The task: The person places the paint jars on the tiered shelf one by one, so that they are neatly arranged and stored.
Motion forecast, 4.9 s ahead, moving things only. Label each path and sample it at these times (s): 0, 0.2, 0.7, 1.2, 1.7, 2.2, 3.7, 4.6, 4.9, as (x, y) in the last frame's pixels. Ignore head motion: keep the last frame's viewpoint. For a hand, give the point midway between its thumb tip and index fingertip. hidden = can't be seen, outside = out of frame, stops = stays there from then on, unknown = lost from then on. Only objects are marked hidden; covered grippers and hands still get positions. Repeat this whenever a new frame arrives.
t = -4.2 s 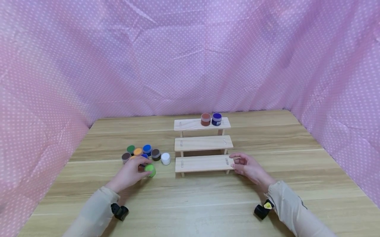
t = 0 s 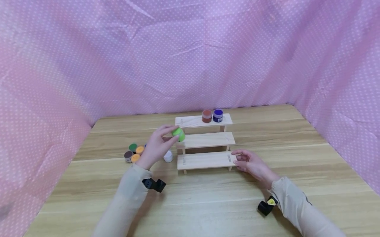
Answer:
lime green paint jar: (179, 134) (182, 132) (187, 125) (191, 118) (195, 116) stops
left hand: (177, 132) (180, 130) (186, 122) (191, 116) (196, 113) (196, 115) (190, 112) (178, 122) (172, 127)

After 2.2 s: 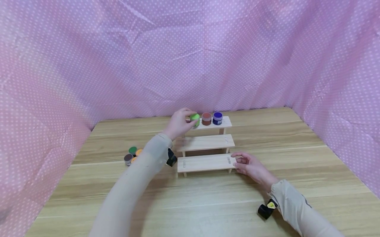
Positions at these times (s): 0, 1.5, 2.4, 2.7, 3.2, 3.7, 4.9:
left hand: (196, 118) (190, 115) (178, 124) (173, 130) (169, 139) (168, 146) (170, 155)

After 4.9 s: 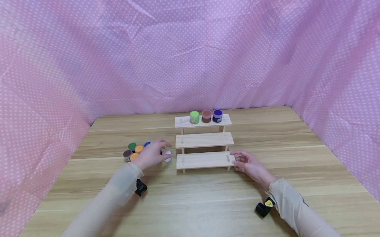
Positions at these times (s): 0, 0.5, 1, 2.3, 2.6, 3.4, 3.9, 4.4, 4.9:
white paint jar: (167, 156) (167, 155) (167, 155) (167, 152) (167, 148) (166, 140) (167, 137) (169, 130) (175, 122)
left hand: (169, 152) (169, 156) (168, 156) (167, 152) (166, 148) (165, 139) (166, 135) (168, 129) (175, 119)

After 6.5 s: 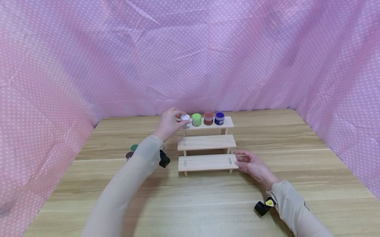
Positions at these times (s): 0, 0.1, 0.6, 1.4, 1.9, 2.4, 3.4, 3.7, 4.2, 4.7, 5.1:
left hand: (186, 119) (186, 118) (186, 117) (175, 120) (166, 127) (157, 135) (144, 151) (146, 155) (147, 157) stops

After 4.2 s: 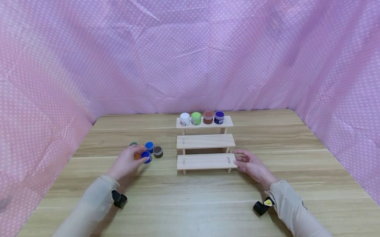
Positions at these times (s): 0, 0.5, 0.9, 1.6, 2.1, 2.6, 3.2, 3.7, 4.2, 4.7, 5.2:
royal blue paint jar: (146, 157) (147, 157) (146, 158) (148, 159) (149, 161) (151, 162) (152, 163) (153, 163) (152, 161) (154, 156) (159, 149)
left hand: (146, 156) (145, 158) (145, 158) (146, 160) (147, 160) (149, 162) (152, 163) (151, 163) (152, 161) (152, 155) (158, 147)

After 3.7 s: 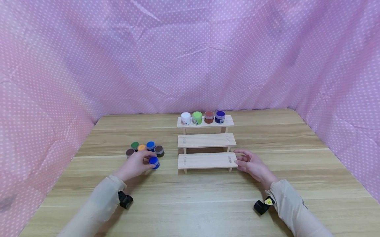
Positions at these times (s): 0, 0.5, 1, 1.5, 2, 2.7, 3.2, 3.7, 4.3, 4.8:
royal blue paint jar: (154, 163) (154, 161) (155, 156) (160, 149) (176, 146) (192, 141) (205, 137) (215, 135) (223, 137) (225, 138)
left hand: (153, 163) (153, 161) (154, 155) (160, 146) (176, 143) (193, 138) (206, 134) (217, 133) (226, 137) (228, 137)

